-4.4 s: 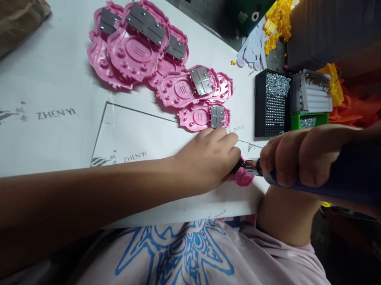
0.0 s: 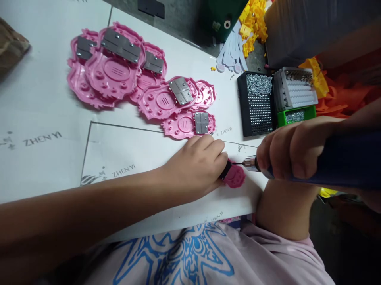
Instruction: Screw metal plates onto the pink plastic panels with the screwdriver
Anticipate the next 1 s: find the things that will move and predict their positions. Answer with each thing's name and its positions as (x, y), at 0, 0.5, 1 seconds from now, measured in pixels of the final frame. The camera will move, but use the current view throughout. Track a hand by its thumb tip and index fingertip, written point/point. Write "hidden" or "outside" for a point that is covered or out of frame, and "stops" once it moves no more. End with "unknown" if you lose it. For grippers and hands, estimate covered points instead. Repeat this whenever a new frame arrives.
blue electric screwdriver: (327, 161) (362, 166) outside
left hand: (225, 176)/(220, 161) (224, 178)/(219, 160) (223, 186)/(219, 162)

